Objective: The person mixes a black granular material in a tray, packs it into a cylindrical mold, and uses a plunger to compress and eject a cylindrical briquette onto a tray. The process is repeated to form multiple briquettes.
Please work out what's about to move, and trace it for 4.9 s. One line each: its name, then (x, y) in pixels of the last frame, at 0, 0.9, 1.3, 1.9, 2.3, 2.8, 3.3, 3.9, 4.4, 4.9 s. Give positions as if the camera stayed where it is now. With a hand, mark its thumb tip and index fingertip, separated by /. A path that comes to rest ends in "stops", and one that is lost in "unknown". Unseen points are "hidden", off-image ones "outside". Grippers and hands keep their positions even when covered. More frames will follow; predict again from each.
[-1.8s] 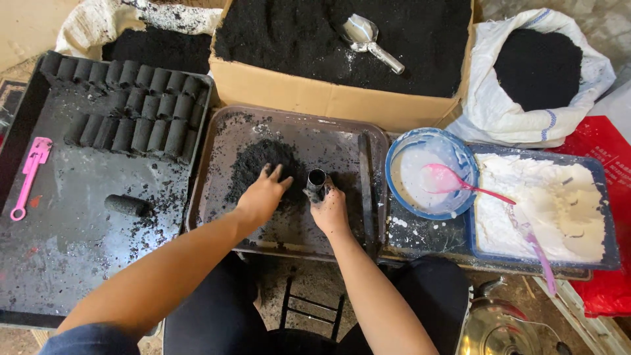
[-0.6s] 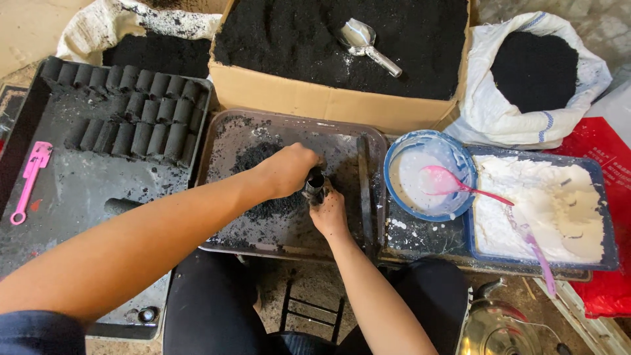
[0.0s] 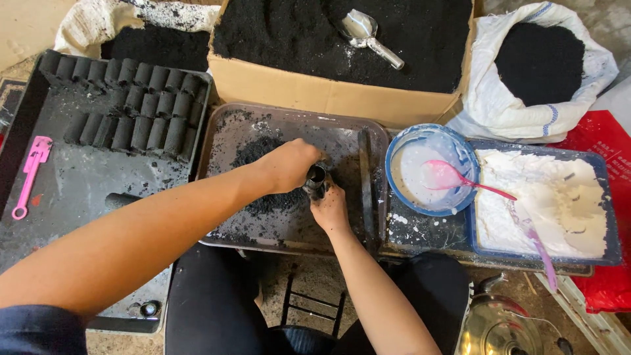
left hand: (303, 167)/(316, 161) (292, 199)/(296, 177) (272, 201)/(286, 189) (293, 170)/(302, 160) (299, 167)/(310, 157) (304, 169)/(312, 164) (306, 168)/(319, 160) (299, 198)/(291, 155) (288, 203)/(257, 174) (262, 196)/(270, 184)

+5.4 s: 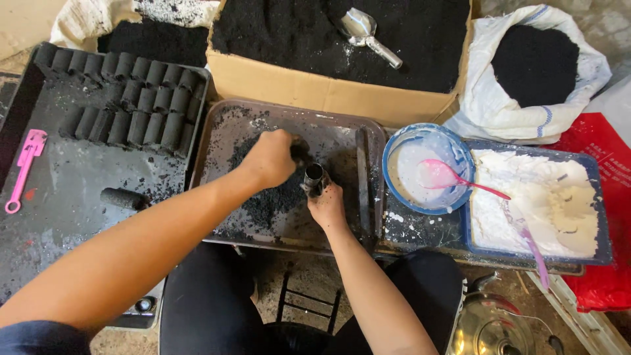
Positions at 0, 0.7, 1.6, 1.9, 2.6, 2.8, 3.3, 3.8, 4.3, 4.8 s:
left hand: (288, 156)/(293, 151) (304, 164)/(304, 155) (302, 158)/(304, 147) (299, 156)/(299, 151) (264, 211)/(277, 195) (267, 192)/(278, 189) (310, 163)/(323, 155) (307, 169)/(326, 148) (311, 186)/(313, 164) (308, 184)/(312, 166)

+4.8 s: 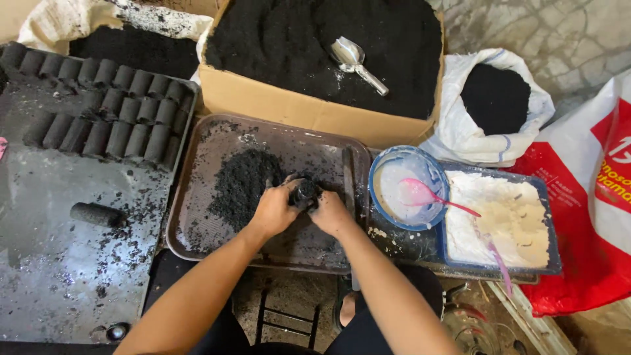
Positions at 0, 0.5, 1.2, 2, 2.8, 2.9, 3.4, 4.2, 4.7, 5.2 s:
left hand: (304, 202)/(306, 185) (303, 204)/(304, 185) (304, 205)/(305, 181) (298, 205)/(300, 181) (302, 210)/(301, 189) (300, 210)/(299, 189) (301, 212)/(302, 189) (301, 211)/(301, 188) (310, 209)/(311, 187) (279, 209)/(282, 190)
right hand: (311, 205)/(310, 203) (324, 180)/(329, 189) (304, 187)/(306, 173) (306, 189)/(314, 189) (309, 185)/(312, 189) (308, 185)/(311, 190) (312, 186)/(318, 189) (311, 188)/(311, 189) (334, 209)/(331, 191) (303, 201)/(311, 187)

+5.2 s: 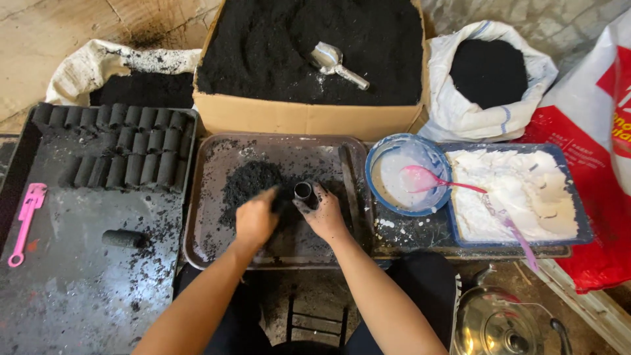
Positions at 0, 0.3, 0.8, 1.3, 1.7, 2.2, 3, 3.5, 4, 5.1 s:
left hand: (276, 210)/(277, 193) (285, 224)/(248, 187) (256, 231)/(263, 214) (270, 235)/(274, 203) (268, 237)/(274, 221) (277, 208)/(283, 200) (291, 187)/(298, 180) (290, 187)/(302, 180) (290, 186)/(308, 174) (273, 228)/(261, 198)
right hand: (296, 200)/(303, 186) (297, 200)/(303, 186) (300, 202)/(303, 189) (298, 204)/(304, 191) (298, 205)/(303, 190) (298, 204)/(302, 190) (305, 209)/(306, 192) (305, 207)/(306, 197) (306, 209)/(307, 197) (301, 203)/(302, 192)

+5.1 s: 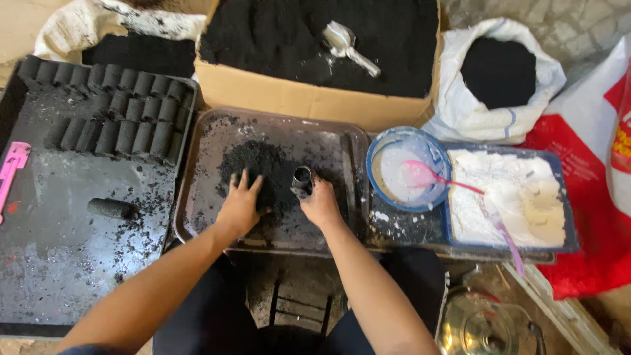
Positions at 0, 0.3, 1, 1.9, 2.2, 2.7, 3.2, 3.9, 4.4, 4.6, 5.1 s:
left hand: (269, 210)/(260, 178) (263, 208)/(265, 191) (243, 213)/(264, 204) (291, 171)/(303, 166) (301, 172)/(312, 166) (300, 171)/(316, 160) (299, 163)/(306, 159) (280, 213)/(286, 189) (255, 204)/(268, 196) (269, 184)/(275, 179) (286, 168)/(299, 161)

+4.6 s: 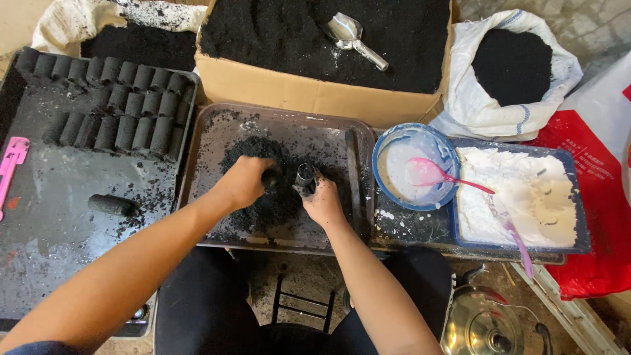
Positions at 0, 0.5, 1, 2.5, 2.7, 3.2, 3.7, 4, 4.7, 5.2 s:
left hand: (270, 181)/(276, 176) (288, 165)/(302, 158) (291, 163)/(312, 149) (305, 185)/(305, 169) (304, 185)/(304, 169) (298, 184)/(301, 166) (300, 186)/(300, 168) stops
right hand: (302, 189)/(304, 177) (304, 189)/(306, 180) (305, 188)/(307, 179) (316, 182)/(322, 179) (316, 164)/(333, 167) (305, 172)/(316, 155) (313, 167)/(320, 150) (317, 170)/(320, 154) (308, 169)/(312, 158) (306, 165)/(311, 159)

